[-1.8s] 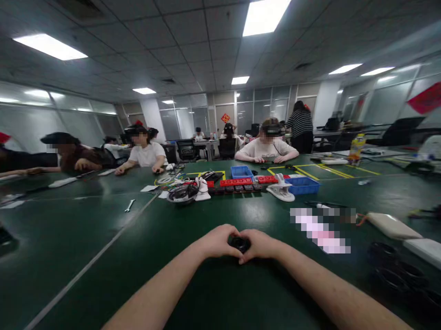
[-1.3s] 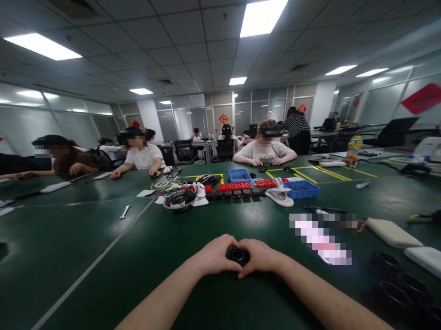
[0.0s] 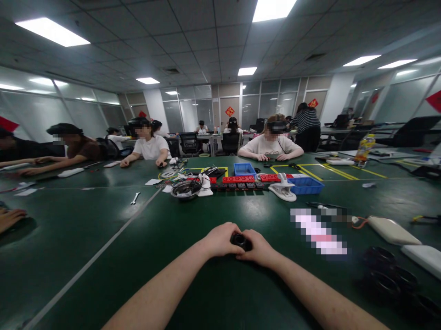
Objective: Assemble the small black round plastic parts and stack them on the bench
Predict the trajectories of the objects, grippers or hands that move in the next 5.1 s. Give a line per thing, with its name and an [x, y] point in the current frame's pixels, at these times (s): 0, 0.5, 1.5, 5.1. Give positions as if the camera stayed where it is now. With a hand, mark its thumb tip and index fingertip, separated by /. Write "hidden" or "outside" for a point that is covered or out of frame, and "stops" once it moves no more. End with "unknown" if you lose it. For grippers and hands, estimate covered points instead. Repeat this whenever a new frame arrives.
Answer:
black round threaded plastic fitting: [239, 240] [239, 240] [236, 245] outside
black plastic ring nut: [246, 245] [246, 242] [257, 242] [257, 246]
left hand: [244, 254]/[241, 237] [242, 262]/[238, 233] [244, 258]/[240, 242] [120, 306]/[105, 275]
right hand: [239, 259]/[237, 240] [239, 247]/[239, 228] [257, 250]/[250, 231] [259, 224]/[255, 221]

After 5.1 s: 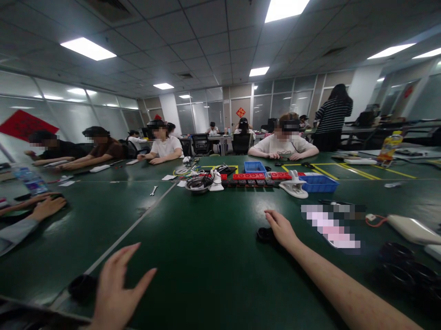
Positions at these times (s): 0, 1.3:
black plastic ring nut: [265, 236] [245, 224]
left hand: [148, 268]/[136, 244] [253, 230]/[244, 223]

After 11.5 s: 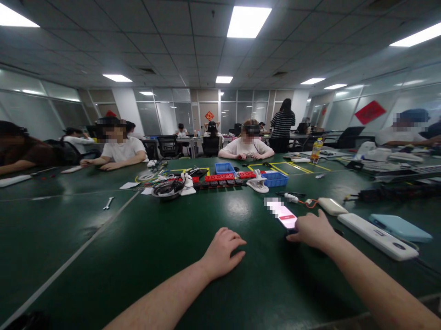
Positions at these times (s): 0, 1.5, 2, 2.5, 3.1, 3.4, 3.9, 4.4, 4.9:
black round plastic fitting with nut: hidden [223, 225] [224, 232] [227, 233] [225, 225] [225, 225] [222, 225] [226, 236] [226, 229]
left hand: [245, 254]/[248, 244] [225, 235]/[220, 227] [225, 248]/[224, 234] [226, 249]/[226, 230] [228, 236]/[223, 225] [225, 234]/[221, 226] [227, 235]/[220, 229] [223, 252]/[228, 235] [223, 240]/[223, 229]

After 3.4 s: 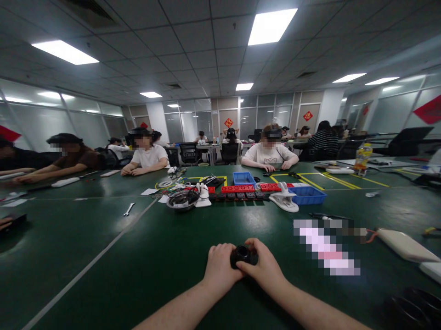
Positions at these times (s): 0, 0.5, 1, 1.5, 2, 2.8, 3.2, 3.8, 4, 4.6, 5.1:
black round plastic fitting with nut: [243, 256] [240, 256] [245, 275] [244, 263] [246, 258] [240, 255] [241, 254] [242, 261] [242, 260] [242, 258] [240, 253]
left hand: [244, 269]/[238, 255] [246, 272]/[237, 260] [240, 300]/[248, 272] [241, 279]/[241, 261] [244, 272]/[246, 244] [246, 264]/[238, 251] [243, 263]/[238, 248] [243, 274]/[244, 254] [244, 273]/[245, 255] [246, 272]/[240, 254] [244, 261]/[238, 250]
right hand: [242, 264]/[245, 249] [244, 268]/[241, 250] [255, 294]/[236, 268] [251, 278]/[241, 257] [255, 279]/[243, 257] [243, 266]/[249, 260] [244, 272]/[244, 241] [249, 280]/[240, 265] [248, 279]/[242, 266] [245, 279]/[249, 263] [240, 268]/[245, 255]

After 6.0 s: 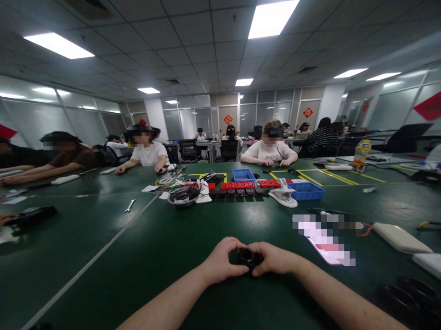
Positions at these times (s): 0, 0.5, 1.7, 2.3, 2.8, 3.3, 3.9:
black round plastic fitting with nut: [245, 258] [244, 257] [242, 251] [243, 259] [242, 258] [242, 257] [237, 247]
left hand: [246, 271]/[248, 252] [249, 270]/[246, 252] [246, 261]/[238, 247] [246, 273]/[242, 254] [246, 272]/[245, 251] [246, 271]/[243, 252] [245, 258]/[234, 244]
right hand: [255, 278]/[243, 263] [254, 278]/[245, 264] [241, 273]/[241, 247] [252, 281]/[240, 264] [251, 281]/[239, 261] [249, 280]/[238, 259] [237, 262]/[244, 251]

